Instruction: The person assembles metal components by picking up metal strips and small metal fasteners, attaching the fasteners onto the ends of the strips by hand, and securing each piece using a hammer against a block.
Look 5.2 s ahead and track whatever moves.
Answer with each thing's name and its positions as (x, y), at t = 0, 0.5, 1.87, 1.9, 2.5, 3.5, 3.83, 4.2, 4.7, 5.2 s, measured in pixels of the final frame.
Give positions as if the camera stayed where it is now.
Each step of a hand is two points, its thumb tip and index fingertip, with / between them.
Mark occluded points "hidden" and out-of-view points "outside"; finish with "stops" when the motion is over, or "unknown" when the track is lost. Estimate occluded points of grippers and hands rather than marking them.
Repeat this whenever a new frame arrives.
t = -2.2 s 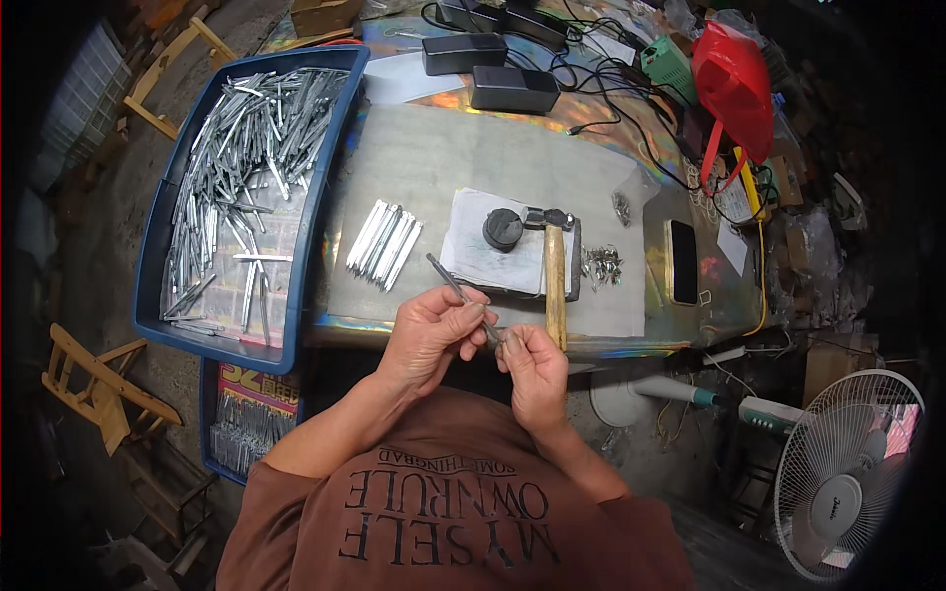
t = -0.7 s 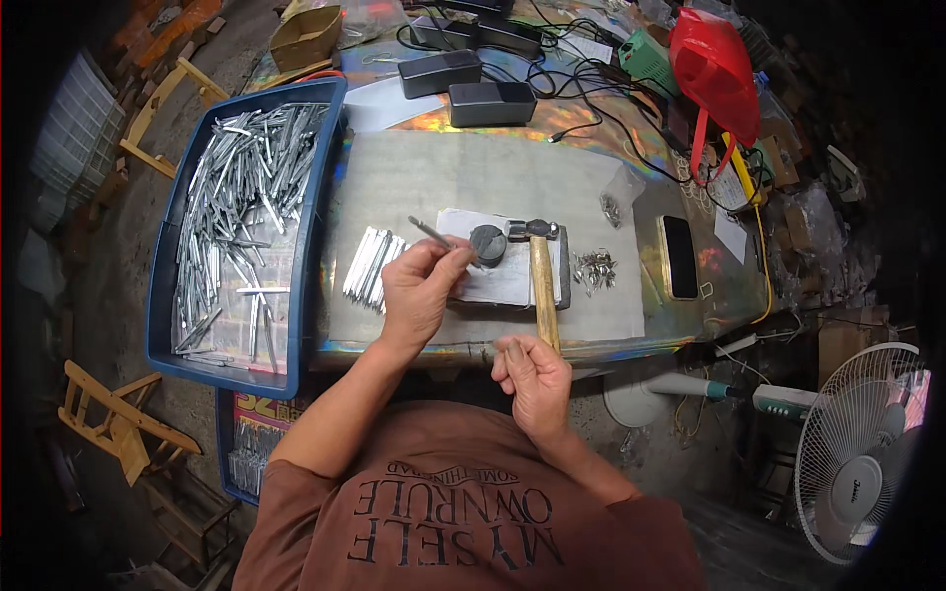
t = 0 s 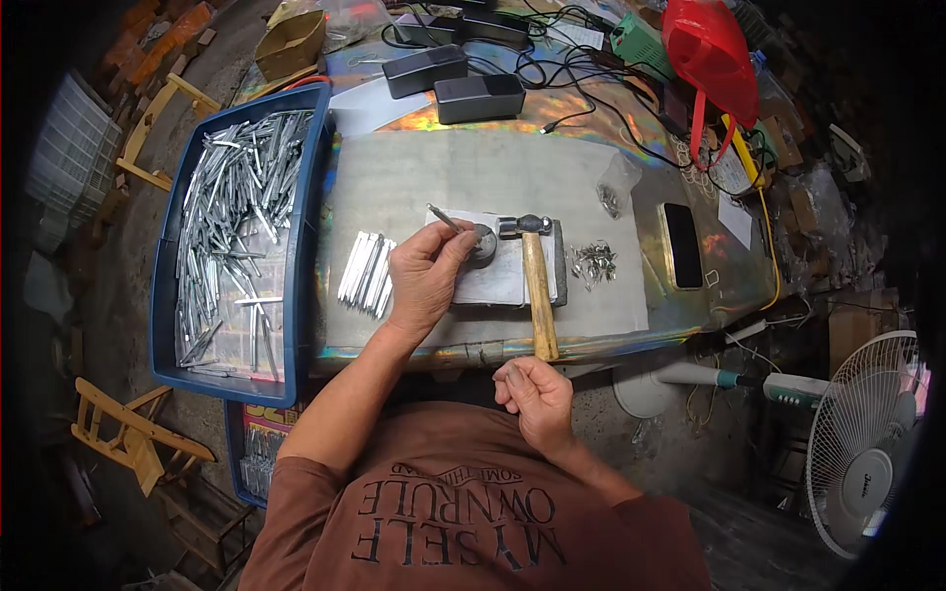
ball-peen hammer with wooden handle: (535, 275) (535, 275) (563, 263) (570, 259) (702, 244) (556, 268) (535, 271) stops
thin silver metal strip: (457, 226) (502, 238) (505, 264) (505, 264) hidden (505, 255) (463, 277) (504, 355) (504, 342) (445, 310)
left hand: (472, 234)/(473, 230) (493, 246)/(491, 238) stops
right hand: (512, 368)/(499, 375) (529, 240)/(534, 230) (561, 311)/(568, 273) (564, 311)/(572, 271) (666, 341)/(695, 261) (564, 300)/(573, 256) (570, 302)/(575, 273) (495, 354)/(496, 325) (526, 331)/(519, 329) (530, 325)/(511, 309)

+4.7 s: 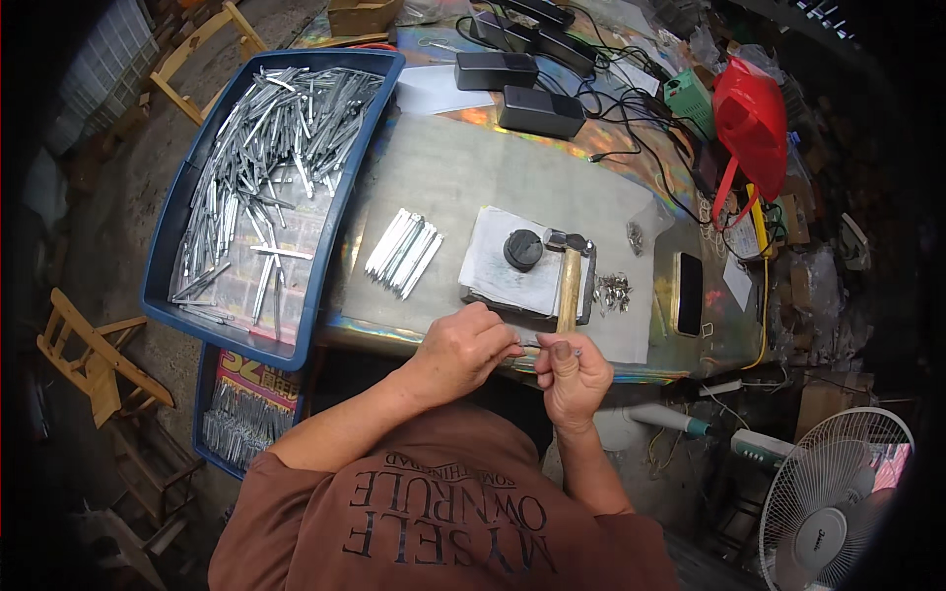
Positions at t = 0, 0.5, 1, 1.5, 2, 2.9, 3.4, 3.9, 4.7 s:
thin silver metal strip: (528, 346) (476, 304) (393, 256) hidden hidden hidden hidden hidden hidden
thin silver metal strip: (262, 288) (262, 288) (262, 288) (262, 288) (264, 305) (482, 358) (512, 330) (529, 310) (516, 325)
left hand: (514, 347)/(508, 339) (463, 321)/(458, 315) (404, 271)/(397, 266) (281, 257)/(270, 248) (257, 293)/(259, 286) (468, 367)/(468, 350) (494, 339)/(496, 326) (476, 319)/(482, 321) (477, 335)/(475, 339)
right hand: (553, 340)/(543, 337) (560, 334)/(542, 316) (571, 345)/(550, 334) (575, 345)/(556, 335) (572, 345)/(551, 337) (505, 360)/(504, 360) (523, 357)/(517, 356) (625, 328)/(623, 321) (611, 312)/(613, 311)

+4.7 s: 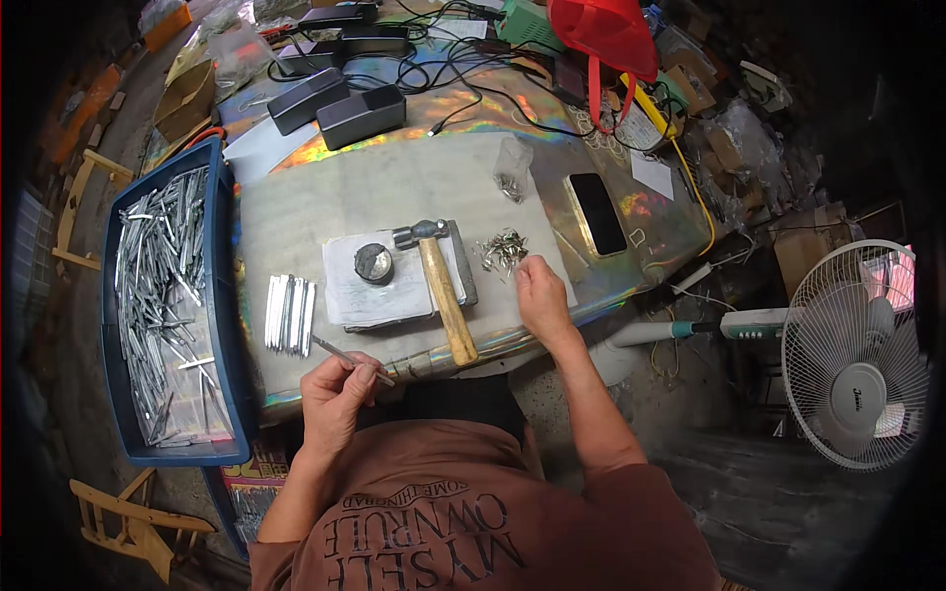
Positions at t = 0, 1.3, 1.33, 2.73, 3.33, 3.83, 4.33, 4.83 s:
thin silver metal strip: (352, 362) (397, 363) (394, 365) (348, 372) (339, 363) (333, 359) (302, 316) (327, 262)
left hand: (371, 366)/(376, 369) (432, 364)/(437, 371) (431, 363)/(435, 372) (390, 362)/(400, 360) (385, 357)/(392, 353) (377, 350)/(386, 347) (358, 301)/(369, 301) (369, 255)/(374, 255)
right hand: (520, 271)/(523, 269) (447, 353)/(450, 349) (445, 353)/(449, 350) (426, 360)/(426, 369) (421, 359)/(417, 362) (419, 356)/(417, 358) (421, 347)/(409, 342) (436, 373)/(422, 374)

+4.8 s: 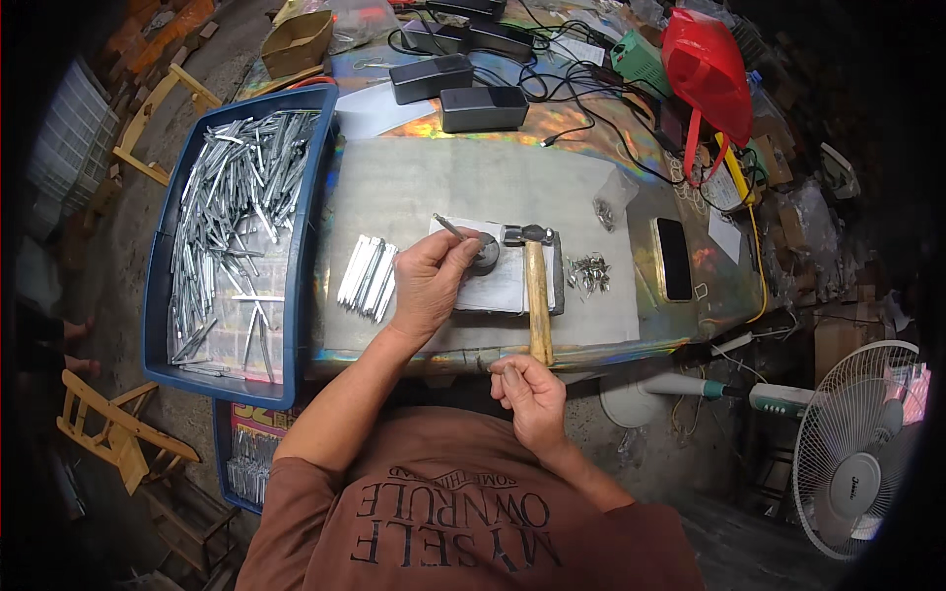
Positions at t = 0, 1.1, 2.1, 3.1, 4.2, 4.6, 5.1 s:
ball-peen hammer with wooden handle: (535, 284) (535, 284) (535, 284) (538, 284) (579, 266) (558, 278) (537, 288)
thin silver metal strip: (460, 235) hidden hidden (494, 277) (500, 279) (500, 277) (484, 266)
left hand: (473, 241)/(476, 242) (455, 252)/(448, 247) (455, 253)/(456, 248) (487, 255)/(491, 246) (494, 259)/(494, 251) (492, 253)/(494, 248) (483, 254)/(486, 248)
right hand: (508, 368)/(493, 366) (453, 234)/(472, 219) (463, 291)/(470, 271) (531, 317)/(539, 294) (603, 335)/(612, 276) (578, 333)/(585, 277) (550, 308)/(552, 272)

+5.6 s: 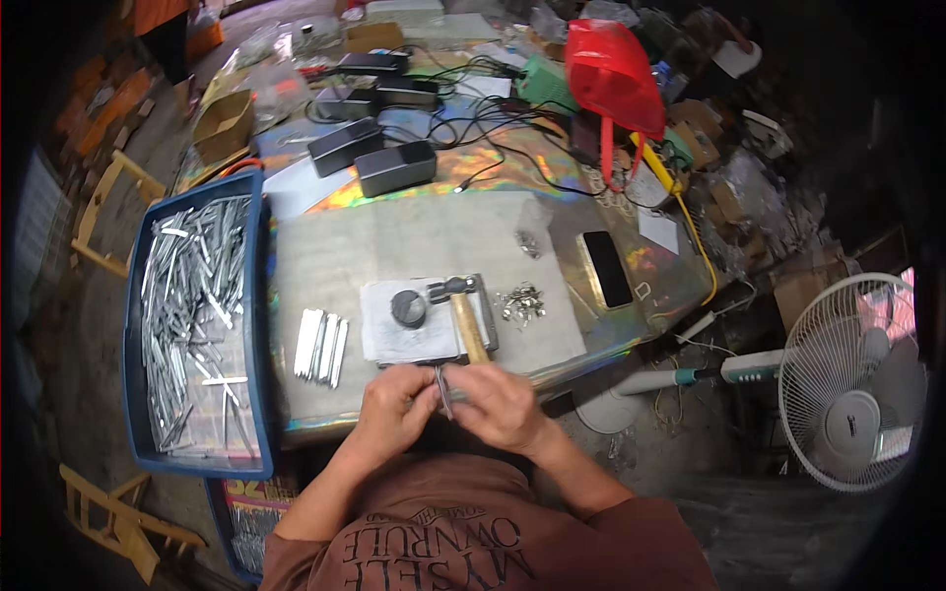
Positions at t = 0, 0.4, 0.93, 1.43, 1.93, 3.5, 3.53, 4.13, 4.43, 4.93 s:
thin silver metal strip: (445, 393) (449, 395) (454, 398) (326, 354) hidden hidden hidden hidden hidden hidden
thin silver metal strip: hidden hidden hidden (225, 419) (225, 419) (395, 433) (393, 433) (382, 384) (390, 384) (395, 388)
left hand: (434, 389)/(434, 380) (441, 399)/(440, 390) (442, 409)/(436, 403) (331, 374)/(324, 367) (322, 362)/(315, 362) (407, 439)/(403, 426) (407, 438)/(402, 423) (383, 380)/(389, 382) (392, 386)/(395, 384) (396, 387)/(408, 394)
right hand: (459, 398)/(457, 367) (446, 407)/(444, 386) (469, 384)/(457, 388) (466, 384)/(453, 363) (466, 392)/(450, 382) (429, 425)/(427, 418) (430, 426)/(428, 419) (540, 321)/(538, 315) (517, 329)/(521, 328) (528, 329)/(531, 326)

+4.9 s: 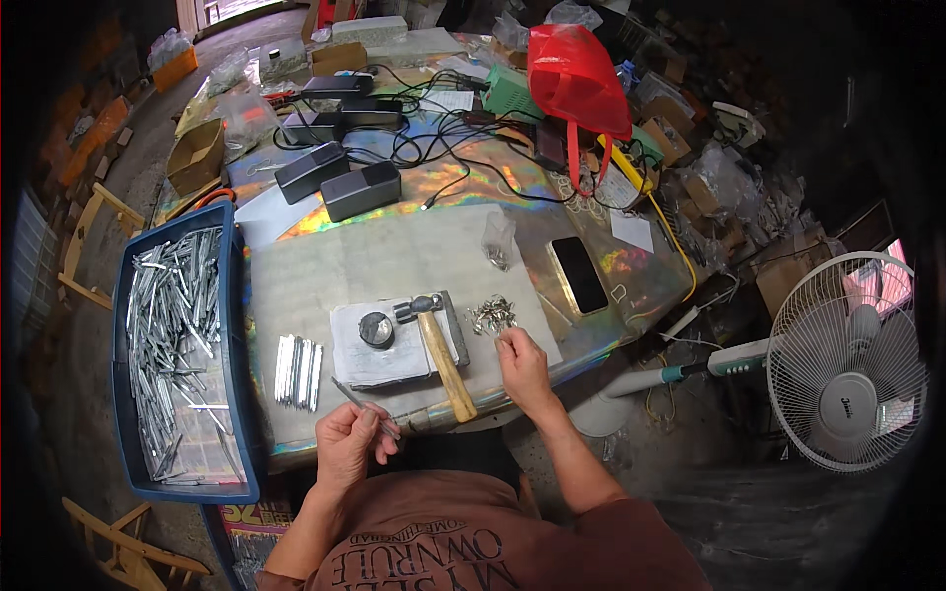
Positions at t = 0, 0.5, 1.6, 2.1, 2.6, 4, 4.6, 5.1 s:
thin silver metal strip: (365, 409) (373, 414) (356, 398) (359, 402) (363, 406) (354, 320) (378, 330) (393, 347)
left hand: (370, 408)/(383, 414) (382, 413)/(393, 413) (366, 392)/(382, 392) (372, 396)/(386, 397) (385, 404)/(394, 402) (371, 320)/(373, 316) (388, 330)/(384, 323) (391, 331)/(389, 325)
right hand: (502, 341)/(505, 337) (482, 364)/(478, 346) (417, 417)/(418, 393) (417, 415)/(419, 390) (418, 412)/(424, 383) (439, 420)/(436, 403) (398, 326)/(397, 303) (398, 342)/(392, 329)

